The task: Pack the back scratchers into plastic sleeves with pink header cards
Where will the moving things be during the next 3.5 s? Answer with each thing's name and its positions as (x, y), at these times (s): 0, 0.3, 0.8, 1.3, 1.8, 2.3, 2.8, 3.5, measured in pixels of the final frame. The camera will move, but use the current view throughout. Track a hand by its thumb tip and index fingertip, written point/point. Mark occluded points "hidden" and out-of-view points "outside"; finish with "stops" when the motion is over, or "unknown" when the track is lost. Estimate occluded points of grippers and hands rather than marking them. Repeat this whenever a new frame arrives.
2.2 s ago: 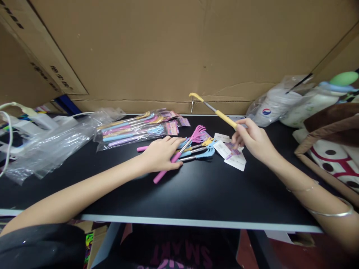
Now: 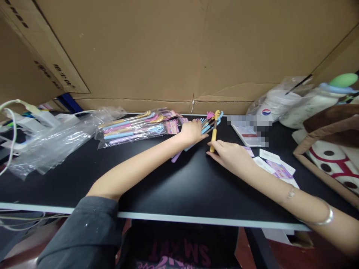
yellow back scratcher: (215, 131) (215, 129) (214, 129) (223, 131) stops
yellow back scratcher in clear sleeve: hidden hidden (139, 118) (134, 113) (154, 128) (150, 147) stops
left hand: (208, 135)/(198, 122) (212, 128)/(207, 125) (148, 125)/(148, 114) (140, 108)/(138, 109) (163, 122)/(165, 121) (187, 139)/(184, 139) (186, 134)/(184, 133) (187, 140)/(185, 138)
right hand: (210, 151)/(211, 150) (209, 143)/(210, 141) (211, 141)/(206, 137) (210, 135)/(205, 134) (189, 125)/(194, 98) (194, 136)/(193, 140) (198, 141)/(190, 137) (194, 139)/(197, 141)

